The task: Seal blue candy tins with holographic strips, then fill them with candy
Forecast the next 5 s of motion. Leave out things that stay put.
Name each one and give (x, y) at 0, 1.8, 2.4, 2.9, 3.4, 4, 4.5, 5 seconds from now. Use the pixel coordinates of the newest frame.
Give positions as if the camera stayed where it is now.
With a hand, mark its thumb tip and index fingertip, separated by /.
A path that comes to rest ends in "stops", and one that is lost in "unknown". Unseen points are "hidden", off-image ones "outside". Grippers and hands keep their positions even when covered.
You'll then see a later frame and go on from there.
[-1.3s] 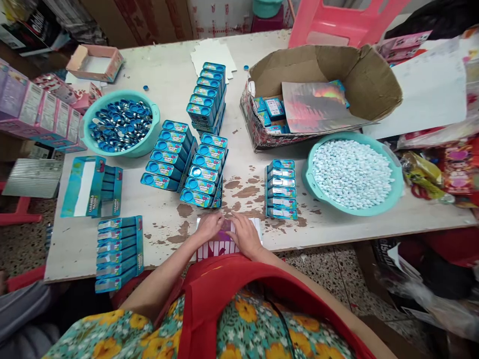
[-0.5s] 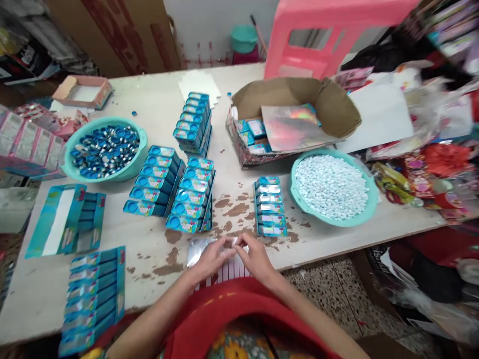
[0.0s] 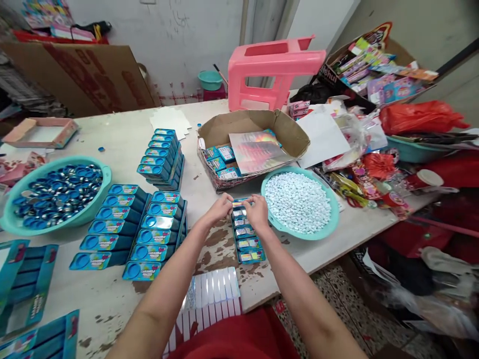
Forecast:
holographic sticker sheet: (206, 304) (206, 304) (206, 304) (206, 304) (206, 304) (218, 309) (217, 307) (215, 305)
tray of blue candy tins: (248, 233) outside outside stops
tray of blue candy tins: (156, 237) (156, 237) (158, 237) (185, 233) (248, 222) stops
left hand: (232, 207)/(234, 203) outside unknown
right hand: (246, 203)/(246, 205) outside (186, 234)/(182, 236) (200, 222)/(183, 231) (257, 257)/(250, 259) (250, 294)/(252, 290) (213, 297)/(212, 276) (214, 295)/(215, 298)

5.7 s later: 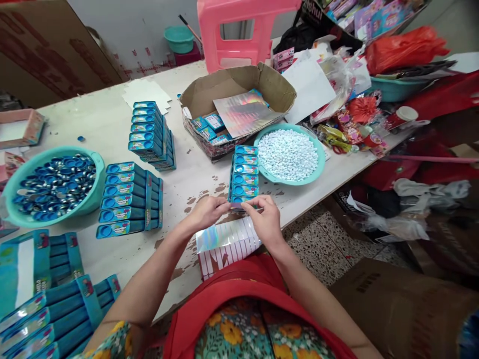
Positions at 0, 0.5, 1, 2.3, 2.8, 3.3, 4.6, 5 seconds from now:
left hand: (231, 204)/(227, 214) (233, 199)/(229, 208) (213, 224)/(209, 219) (210, 230)/(211, 227) (207, 229)/(207, 236) (209, 229)/(209, 235) (206, 229)/(209, 232) (206, 221)/(208, 218)
right hand: (245, 203)/(246, 205) (247, 198)/(258, 197) (262, 216)/(261, 215) (217, 237)/(214, 223) (218, 238)/(211, 227) (218, 238)/(212, 227) (216, 232)/(217, 234) (223, 233)/(224, 237)

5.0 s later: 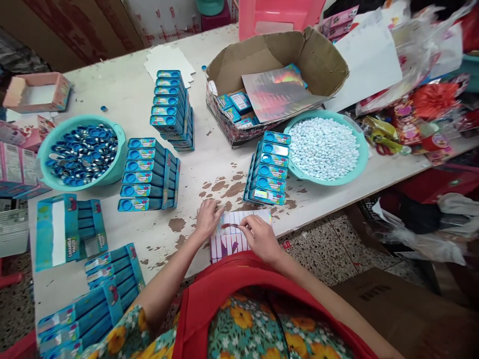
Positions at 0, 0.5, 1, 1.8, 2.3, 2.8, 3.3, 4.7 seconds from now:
holographic strip: (231, 225) (261, 191) (268, 199) (265, 181) stops
holographic strip: hidden hidden hidden hidden hidden hidden (219, 221) (268, 167)
left hand: (222, 209)/(224, 205) (251, 203)/(250, 199) (238, 180)/(247, 182) (257, 176)/(253, 183) (260, 192)/(258, 178) (218, 218)/(214, 212) (218, 216)/(218, 219) (251, 173)/(250, 170)
right hand: (241, 225)/(241, 229) (272, 200)/(272, 203) (282, 204)/(283, 206) (277, 182)/(277, 187) (277, 178)/(285, 180) (245, 222)/(244, 219) (226, 230)/(219, 223) (284, 167)/(293, 163)

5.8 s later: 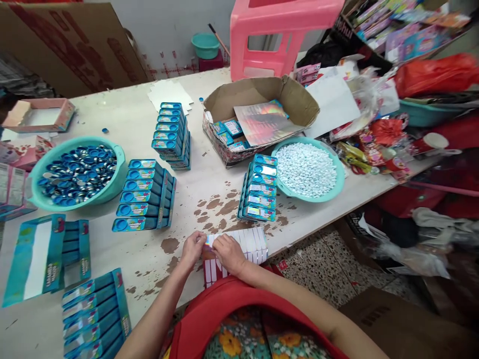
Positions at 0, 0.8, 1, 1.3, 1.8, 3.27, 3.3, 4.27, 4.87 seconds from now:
holographic strip: (210, 240) (244, 220) (249, 206) (267, 177) stops
holographic strip: hidden hidden hidden hidden hidden hidden hidden (205, 248) (238, 215)
left hand: (207, 237)/(207, 240) (238, 220)/(238, 221) (244, 204)/(243, 202) (250, 174)/(248, 169) (263, 171)/(261, 169) (233, 199)/(230, 195) (225, 204)/(223, 202) unknown
right hand: (215, 249)/(213, 251) (252, 215)/(254, 218) (261, 202)/(260, 205) (284, 178)/(283, 181) (270, 178)/(270, 184) (282, 182)/(281, 183) (285, 187)/(285, 187) (212, 256)/(206, 252) (246, 211)/(247, 215)

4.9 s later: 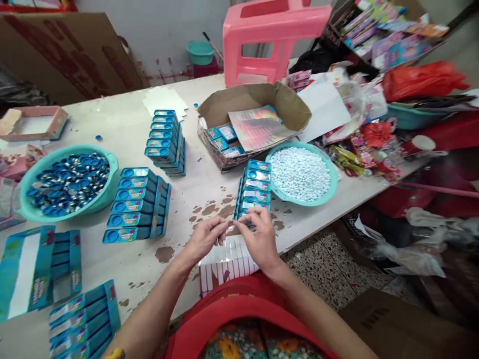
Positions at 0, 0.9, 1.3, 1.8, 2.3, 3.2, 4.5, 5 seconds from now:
holographic sticker sheet: (228, 263) (228, 263) (228, 263) (238, 269) (267, 248) (415, 300) (413, 306) (279, 291)
holographic strip: (231, 223) (257, 173) stops
left hand: (229, 223)/(231, 228) (252, 168)/(243, 177) (228, 209)/(224, 211) (240, 252)/(237, 247) (255, 232)/(254, 234) (363, 254)/(351, 230) (419, 271)/(398, 268) (257, 280)/(257, 282)
right hand: (239, 219)/(240, 223) (264, 172)/(269, 176) (279, 215)/(278, 212) (266, 259)/(264, 259) (300, 281)/(295, 272) outside outside/(469, 297) (322, 279)/(315, 279)

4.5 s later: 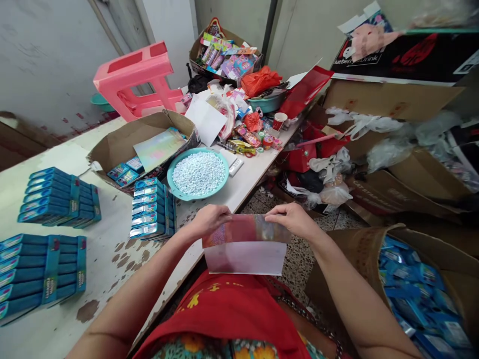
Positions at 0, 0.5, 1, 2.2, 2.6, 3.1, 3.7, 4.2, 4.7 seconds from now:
holographic sticker sheet: (245, 242) (187, 284) (137, 300) (140, 288) (140, 290) (144, 288) (201, 243) (182, 269) (154, 283)
left hand: (231, 217)/(230, 221) (158, 287)/(164, 289) unknown
right hand: (266, 217)/(265, 219) (213, 255)/(210, 258) (166, 258)/(161, 258) (168, 262)/(162, 254) (172, 264)/(163, 258) (168, 272)/(175, 273) (202, 249)/(205, 253) (198, 238)/(199, 232) (171, 247)/(175, 250)

